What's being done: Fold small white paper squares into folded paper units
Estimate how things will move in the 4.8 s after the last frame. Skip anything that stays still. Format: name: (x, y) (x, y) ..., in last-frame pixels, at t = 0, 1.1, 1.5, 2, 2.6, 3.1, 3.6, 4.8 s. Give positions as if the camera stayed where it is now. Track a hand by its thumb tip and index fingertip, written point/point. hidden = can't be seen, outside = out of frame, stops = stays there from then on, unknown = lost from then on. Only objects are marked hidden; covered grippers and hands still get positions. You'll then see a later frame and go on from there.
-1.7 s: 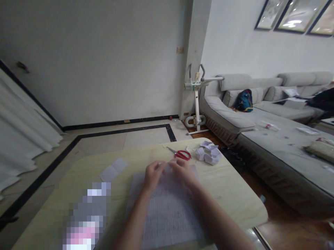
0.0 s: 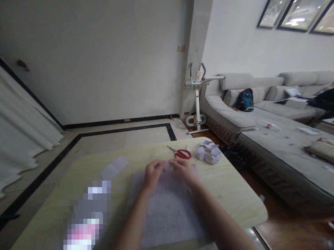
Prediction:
small folded white paper unit: (169, 165) (168, 165) (168, 164) (170, 161) (170, 158) (171, 158) stops
flat grayish-white paper square: (93, 207) (93, 207) (93, 207) (93, 207) (93, 207) (96, 206) (95, 209) (107, 169)
left hand: (166, 162)/(167, 167) (165, 161)/(166, 168) (164, 161)/(165, 159) (165, 160)/(165, 158) (165, 156)/(166, 155) (166, 157)/(168, 155) stops
right hand: (171, 162)/(170, 167) (172, 160)/(172, 166) (174, 158)/(175, 167) (179, 154)/(179, 152) (111, 197)/(118, 186) (111, 202)/(115, 186) (114, 199)/(116, 185) (122, 170)/(121, 170)

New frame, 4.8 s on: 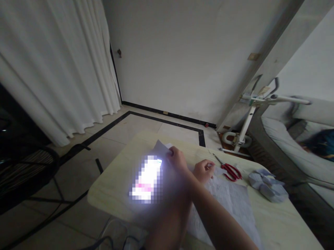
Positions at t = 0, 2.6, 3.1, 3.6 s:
small folded white paper unit: (218, 171) (213, 168) (215, 169) (211, 166)
flat grayish-white paper square: (161, 149) (149, 170) stops
left hand: (213, 167)/(214, 165) (211, 164)/(209, 164) (211, 165)/(209, 164) (208, 162)/(208, 161)

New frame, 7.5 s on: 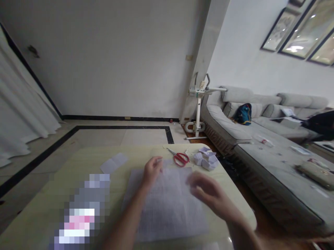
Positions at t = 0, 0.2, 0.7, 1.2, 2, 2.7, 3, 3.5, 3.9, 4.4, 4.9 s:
left hand: (163, 161)/(163, 159) (165, 162)/(165, 161) (163, 162)/(162, 159) (163, 162)/(162, 159) (166, 165)/(165, 163) (168, 165)/(171, 164) (169, 168)/(172, 166) (168, 168)/(167, 173) (167, 166)/(167, 170) (167, 167)/(165, 172) unknown
right hand: (191, 189)/(188, 183) (171, 168)/(168, 159) (170, 167)/(167, 162) (168, 168)/(165, 163) (169, 167)/(169, 168) (172, 164)/(172, 167) (171, 166)/(171, 168) (169, 167)/(167, 171) unknown

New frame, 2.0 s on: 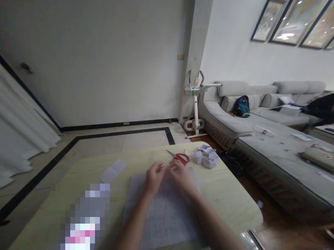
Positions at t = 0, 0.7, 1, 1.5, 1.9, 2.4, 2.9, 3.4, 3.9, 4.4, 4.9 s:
left hand: (166, 167)/(165, 165) (168, 168)/(171, 165) (169, 170)/(172, 168) (168, 170)/(167, 175) (166, 168)/(167, 172) (166, 169)/(165, 174) unknown

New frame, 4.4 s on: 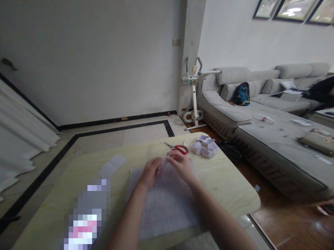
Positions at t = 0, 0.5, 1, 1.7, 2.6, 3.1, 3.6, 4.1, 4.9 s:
left hand: (162, 159)/(160, 166) (167, 160)/(167, 159) (167, 161)/(167, 161) (165, 159)/(166, 161) (165, 159)/(166, 161) (166, 161)/(167, 159) (166, 162)/(167, 160) (167, 161)/(167, 160) (161, 160)/(165, 156)

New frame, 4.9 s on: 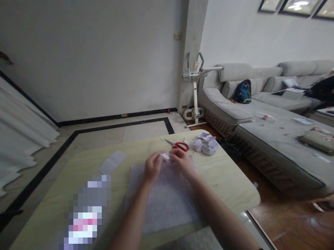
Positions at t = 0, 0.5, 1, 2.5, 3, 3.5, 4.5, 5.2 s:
left hand: (161, 157)/(166, 153) (164, 156)/(164, 149) (165, 156)/(166, 153) (165, 155)/(166, 155) (164, 154)/(165, 155) (161, 153)/(161, 154) (169, 158)/(170, 161) (166, 156)/(166, 158)
right hand: (171, 156)/(171, 155) (168, 157)/(169, 154) (170, 158)/(169, 159) (167, 156)/(167, 159) (167, 156)/(167, 160) (167, 157)/(166, 161) (170, 155)/(171, 158) (170, 154)/(170, 158)

